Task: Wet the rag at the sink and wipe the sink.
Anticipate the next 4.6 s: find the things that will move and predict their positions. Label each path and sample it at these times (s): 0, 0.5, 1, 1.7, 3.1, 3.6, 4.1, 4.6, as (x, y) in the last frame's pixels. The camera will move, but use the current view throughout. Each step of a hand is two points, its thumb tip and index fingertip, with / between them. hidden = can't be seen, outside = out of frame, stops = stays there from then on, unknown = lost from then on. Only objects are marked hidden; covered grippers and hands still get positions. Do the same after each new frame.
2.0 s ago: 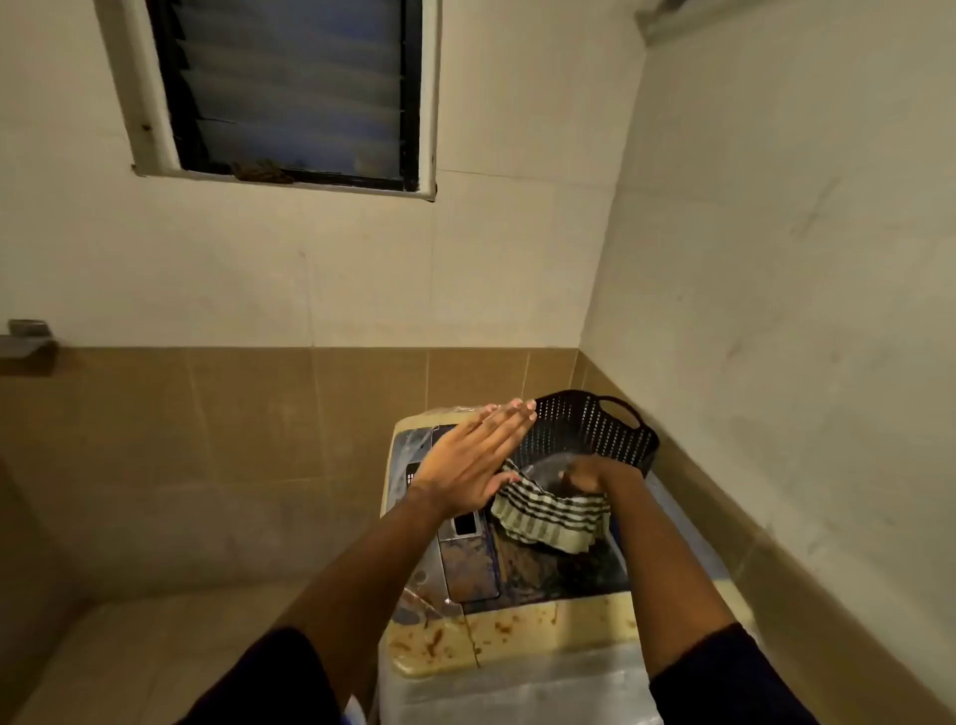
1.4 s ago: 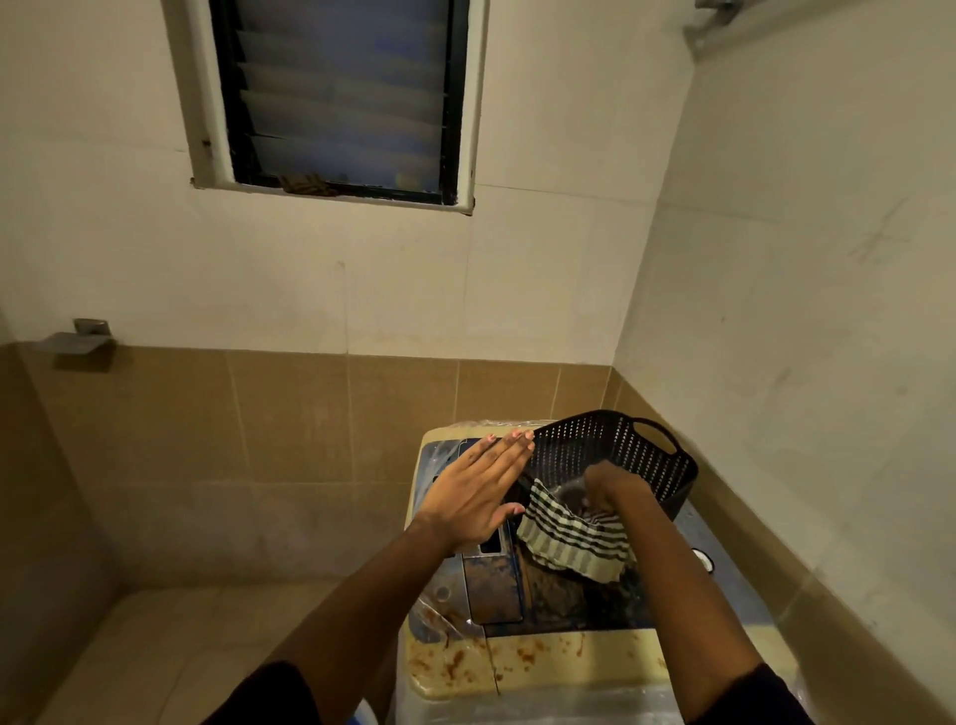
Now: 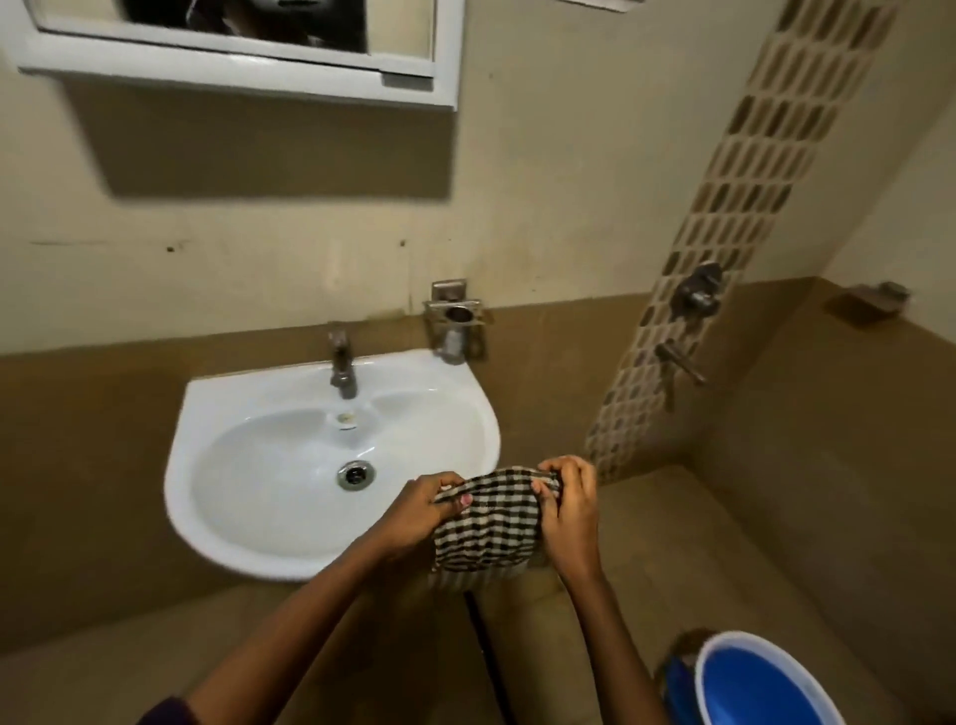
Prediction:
black and cream checkered rag: (490, 526) (458, 470) (454, 464) (441, 376) (273, 401) (233, 502) (319, 545) (453, 467)
left hand: (471, 497)/(472, 498) (428, 438)/(423, 444) (433, 441)/(432, 444) (342, 395)/(348, 372) (144, 448)/(149, 432) (174, 438)/(158, 430) (213, 477)/(202, 449) (223, 470)/(206, 450)
right hand: (542, 480)/(541, 473) (497, 421)/(501, 420) (442, 480)/(472, 451) (417, 372)/(435, 364) (225, 412)/(240, 389) (167, 539)/(175, 487) (280, 581)/(280, 537) (438, 487)/(441, 487)

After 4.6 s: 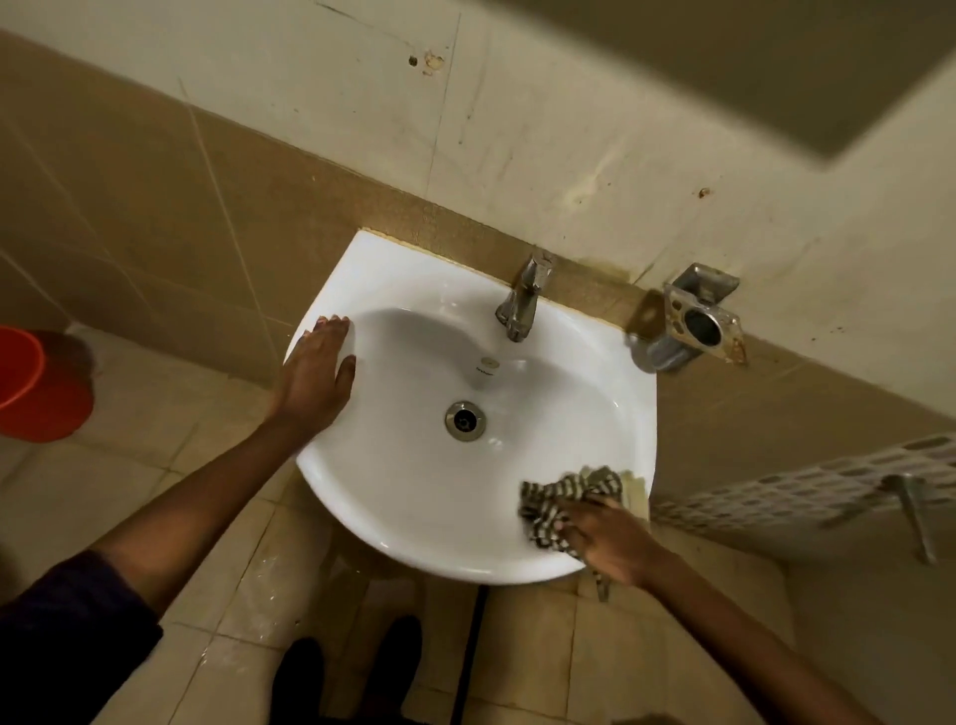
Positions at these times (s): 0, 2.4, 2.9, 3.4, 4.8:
black and cream checkered rag: (580, 505) hidden (394, 479) (446, 377) (601, 441)
left hand: (347, 357)/(341, 323) (356, 339)/(339, 299) stops

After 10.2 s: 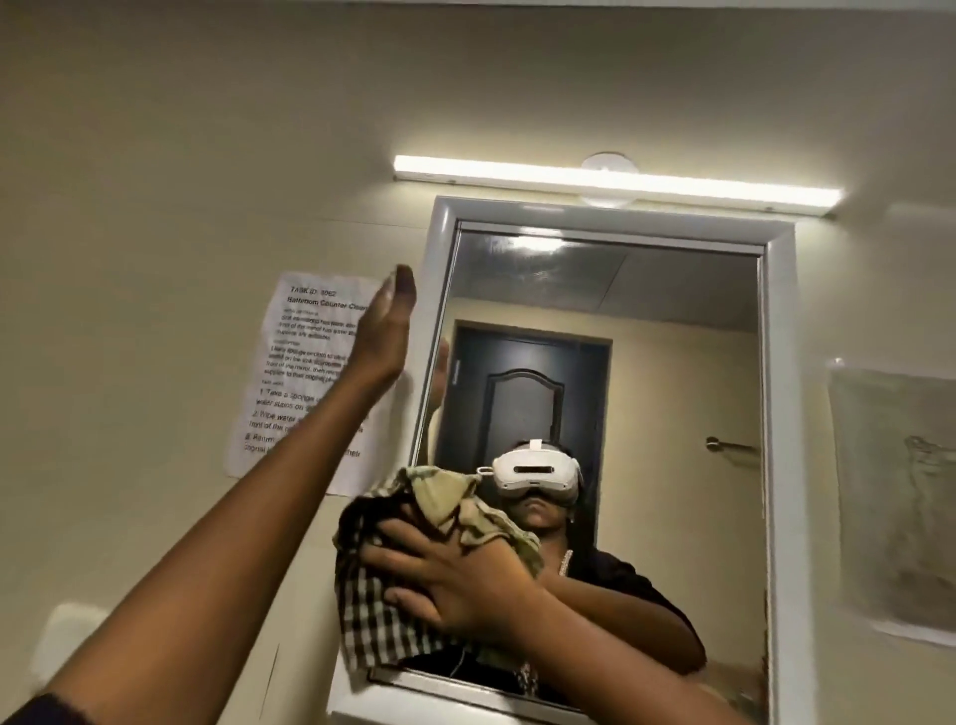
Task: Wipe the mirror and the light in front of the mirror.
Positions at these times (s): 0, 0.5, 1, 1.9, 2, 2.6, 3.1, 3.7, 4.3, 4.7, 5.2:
black and cream checkered rag: (426, 556) (580, 273) (563, 519) (593, 628) (675, 518) (716, 497) (542, 686) (444, 682) outside outside (746, 424)
left hand: (405, 261)/(403, 266) (431, 315)/(418, 280) (475, 340)/(459, 296) (473, 341)/(461, 303) (479, 346)/(464, 305) (477, 335)/(464, 306) (481, 339)/(462, 303) (493, 358)/(464, 337) (493, 355)/(464, 332) (495, 355)/(465, 326) (492, 345)/(468, 311)
right hand: (394, 598)/(373, 569) (538, 277)/(537, 237) (532, 537)/(516, 484) (552, 627)/(543, 584) (636, 516)/(629, 462) (671, 491)/(669, 434) outside/(478, 698) (461, 724)/(402, 711) outside outside (734, 416)/(757, 374)

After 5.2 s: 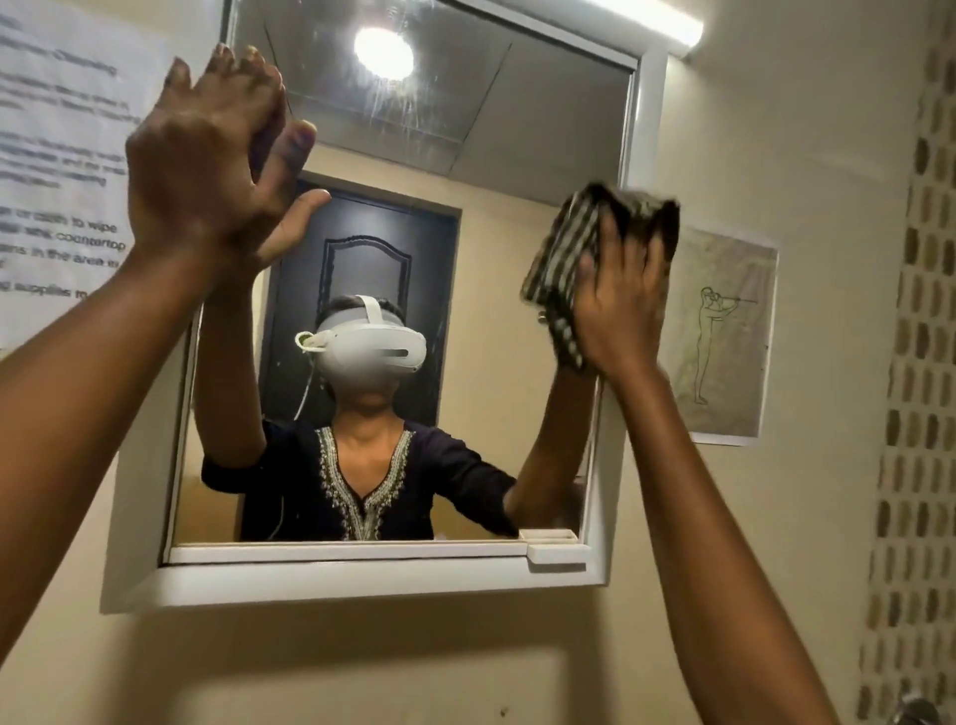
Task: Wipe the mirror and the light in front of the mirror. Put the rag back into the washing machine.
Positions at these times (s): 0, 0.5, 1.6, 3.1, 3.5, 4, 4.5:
black and cream checkered rag: (597, 262) (419, 26) (474, 562) outside hidden hidden hidden
left hand: (310, 126)/(270, 72) (271, 87)/outside (285, 591)/(290, 526) outside unknown
right hand: (589, 251)/(614, 209) (344, 2)/outside (466, 612)/(424, 614) outside unknown

